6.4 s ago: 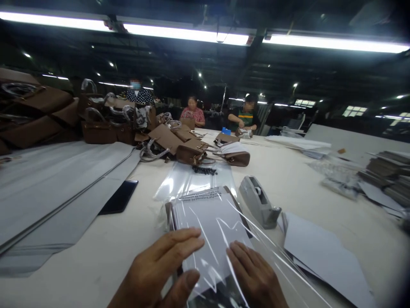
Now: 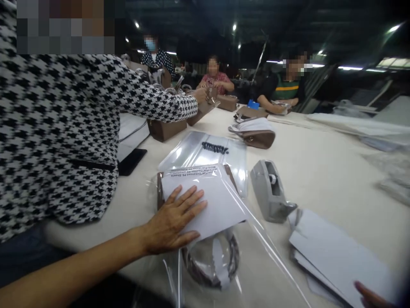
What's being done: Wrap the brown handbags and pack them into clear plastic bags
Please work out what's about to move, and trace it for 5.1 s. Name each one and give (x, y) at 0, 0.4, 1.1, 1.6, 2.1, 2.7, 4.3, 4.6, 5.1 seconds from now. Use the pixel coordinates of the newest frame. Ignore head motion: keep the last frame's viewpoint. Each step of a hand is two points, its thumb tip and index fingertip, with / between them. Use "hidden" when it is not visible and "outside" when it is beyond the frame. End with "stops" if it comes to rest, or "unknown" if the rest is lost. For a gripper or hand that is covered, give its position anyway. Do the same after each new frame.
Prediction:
brown handbag wrapped in white paper: (200, 210) (200, 210) (193, 208) (193, 210) (193, 211) (185, 211) (193, 200) stops
clear printed plastic bag: (208, 235) (198, 232) (189, 246) (193, 251) (193, 244) (191, 226) (194, 227) (197, 228) (189, 224)
small green tag: hidden hidden outside outside (228, 249) hidden (214, 178) stops
left hand: (195, 233)/(205, 204) (189, 225)/(200, 199) (175, 210)/(191, 188) (163, 196)/(184, 182) (149, 178)/(174, 176) (158, 187)/(180, 188) (223, 219)/(229, 199) (226, 229)/(230, 205) (208, 233)/(221, 208)

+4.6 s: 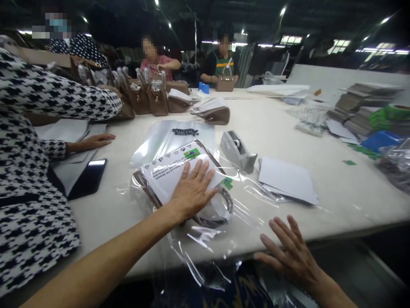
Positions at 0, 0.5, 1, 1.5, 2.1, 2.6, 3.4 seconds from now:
clear printed plastic bag: (193, 204) (185, 204) (190, 204) (189, 205) (195, 203) (191, 207) (193, 213)
left hand: (217, 190)/(214, 171) (204, 200)/(208, 177) (208, 227)/(211, 195) (200, 241)/(207, 226) (192, 244)/(205, 229) (193, 244)/(204, 231) unknown
right hand: (258, 249)/(257, 240) (232, 258)/(219, 250) (235, 242)/(226, 236) (234, 255)/(228, 251) (274, 236)/(270, 226) (263, 244)/(271, 243) (251, 227)/(239, 228)

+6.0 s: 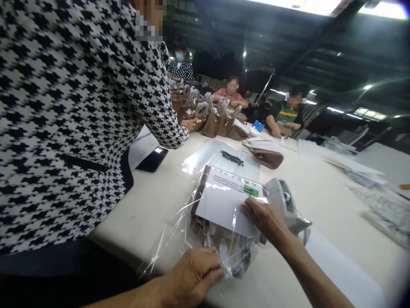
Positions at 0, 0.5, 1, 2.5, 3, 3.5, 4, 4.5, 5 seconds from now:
clear printed plastic bag: (221, 224) (220, 214) (223, 211) (227, 210) (224, 213) (225, 216) (214, 222) (221, 221) (219, 223)
right hand: (244, 207)/(248, 211) (240, 201)/(245, 206) (241, 198)/(244, 202) (249, 203)/(252, 206) (241, 196)/(251, 185) (258, 204)/(254, 192) (191, 301)/(185, 271) (208, 286)/(204, 274) (225, 278)/(218, 259)

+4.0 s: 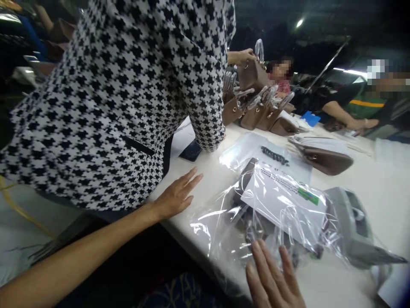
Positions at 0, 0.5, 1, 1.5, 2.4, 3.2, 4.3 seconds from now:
clear printed plastic bag: (269, 222) (273, 222) (269, 223) (268, 223) (277, 212) (282, 210) (279, 224)
left hand: (197, 194)/(206, 176) (219, 212)/(222, 214) (216, 213)/(225, 216) (227, 219)/(227, 223) (272, 192)/(262, 192) (261, 197)/(268, 195) (227, 230)/(238, 226)
right hand: (245, 288)/(241, 260) (254, 279)/(253, 267) (271, 278)/(267, 258) (275, 277)/(266, 256) (311, 268)/(306, 243) (295, 194)/(297, 202) (285, 299)/(276, 283)

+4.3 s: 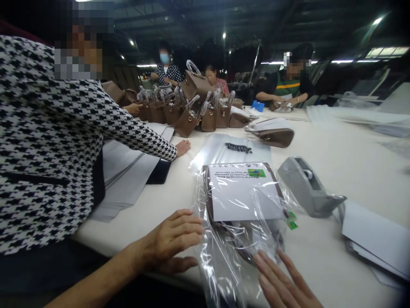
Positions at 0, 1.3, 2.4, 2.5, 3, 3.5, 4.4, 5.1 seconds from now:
brown handbag wrapped in white paper: (245, 198) (245, 198) (245, 198) (245, 198) (245, 198) (245, 198) (245, 198) (234, 193)
clear printed plastic bag: (243, 221) (246, 199) (237, 195) (236, 195) (239, 196) (240, 201) (238, 200) (235, 199)
left hand: (194, 255)/(202, 245) (228, 193)/(226, 200) (233, 203)/(242, 197) (234, 204)/(242, 197) (234, 204)/(242, 196) (236, 207)/(241, 199) (236, 207)/(239, 202) (223, 197)/(224, 186)
right hand: (268, 301)/(258, 287) (261, 242)/(251, 224) (356, 184)/(356, 182) (350, 184)/(347, 188) (350, 189)/(353, 199) (325, 196)/(335, 205) (241, 189)/(245, 169) (276, 163)/(280, 164)

